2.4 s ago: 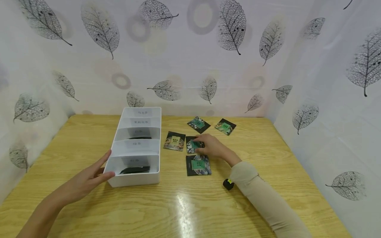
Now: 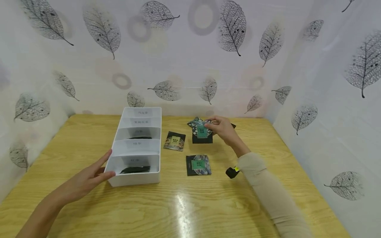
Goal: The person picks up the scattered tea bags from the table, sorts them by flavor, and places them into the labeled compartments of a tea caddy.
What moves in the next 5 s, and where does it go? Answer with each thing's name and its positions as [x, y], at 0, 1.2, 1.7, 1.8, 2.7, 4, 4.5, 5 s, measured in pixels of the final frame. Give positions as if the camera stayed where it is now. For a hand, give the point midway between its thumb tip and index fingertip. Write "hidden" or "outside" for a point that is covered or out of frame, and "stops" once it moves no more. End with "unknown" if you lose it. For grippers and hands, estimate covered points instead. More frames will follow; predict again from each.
black tea bag with teal label: [202, 132] [147, 118] [138, 125] [139, 125] hidden hidden hidden hidden
black tea bag with teal label: [196, 123] [196, 123] [196, 123] [196, 123] [196, 123] [196, 124] [196, 129] [197, 137]
right hand: [204, 123] [153, 115] [146, 125] [145, 126] [172, 118] [197, 122] [194, 131] [197, 137]

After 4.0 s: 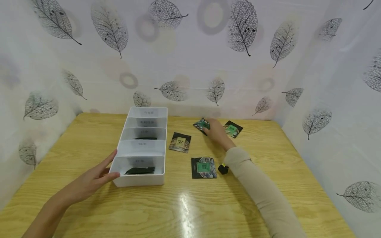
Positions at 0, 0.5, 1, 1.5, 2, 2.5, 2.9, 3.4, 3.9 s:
black tea bag with teal label: [202, 126] [202, 130] [203, 138] [203, 139] [208, 144] [211, 143] [211, 143] [200, 128] [170, 115]
right hand: [204, 123] [200, 132] [203, 138] [202, 137] [206, 140] [212, 136] [213, 137] [204, 121] [180, 109]

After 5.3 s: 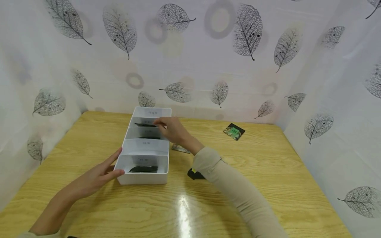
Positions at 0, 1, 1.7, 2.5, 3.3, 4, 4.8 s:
black tea bag with bright green label: [234, 132] [234, 132] [234, 132] [237, 131] [235, 138] [232, 142] [238, 147]
right hand: [154, 124] [185, 121] [224, 120] [238, 127] [230, 142] [225, 141] [234, 139]

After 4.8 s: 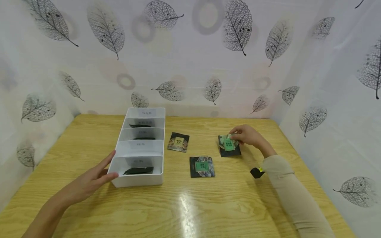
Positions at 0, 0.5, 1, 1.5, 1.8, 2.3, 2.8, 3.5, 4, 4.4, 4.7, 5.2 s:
black tea bag with bright green label: [229, 145] [206, 133] [178, 125] [161, 112] [152, 103] [141, 115] [142, 118] hidden hidden hidden hidden hidden
right hand: [229, 136] [212, 123] [186, 114] [173, 105] [164, 100] [152, 113] [153, 117] [174, 121] [189, 134] [201, 146] [206, 154] [204, 166]

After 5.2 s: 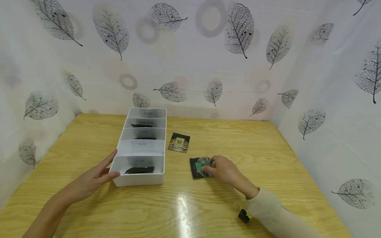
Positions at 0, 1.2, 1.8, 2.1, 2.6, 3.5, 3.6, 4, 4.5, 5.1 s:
black and grey tea bag with green label: [202, 167] [193, 167] [189, 172] [189, 165] [178, 148] [140, 151] [139, 153] [138, 154] [141, 154] [141, 154]
right hand: [205, 166] [193, 164] [192, 164] [194, 157] [185, 140] [148, 152] [147, 155] [147, 157] [159, 148] [182, 133]

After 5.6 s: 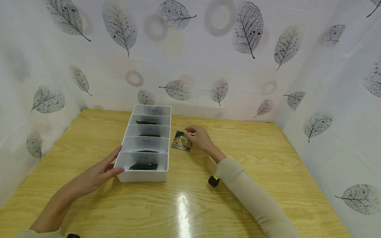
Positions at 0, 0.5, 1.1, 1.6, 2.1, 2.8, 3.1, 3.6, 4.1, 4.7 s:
black tea bag with yellow label: [183, 141] [182, 141] [184, 144] [186, 144] [184, 144] [192, 151] [195, 153] [193, 152] [183, 136] [171, 118]
right hand: [184, 132] [180, 137] [186, 144] [189, 145] [182, 142] [188, 144] [191, 145] [193, 141] [190, 126] [178, 109]

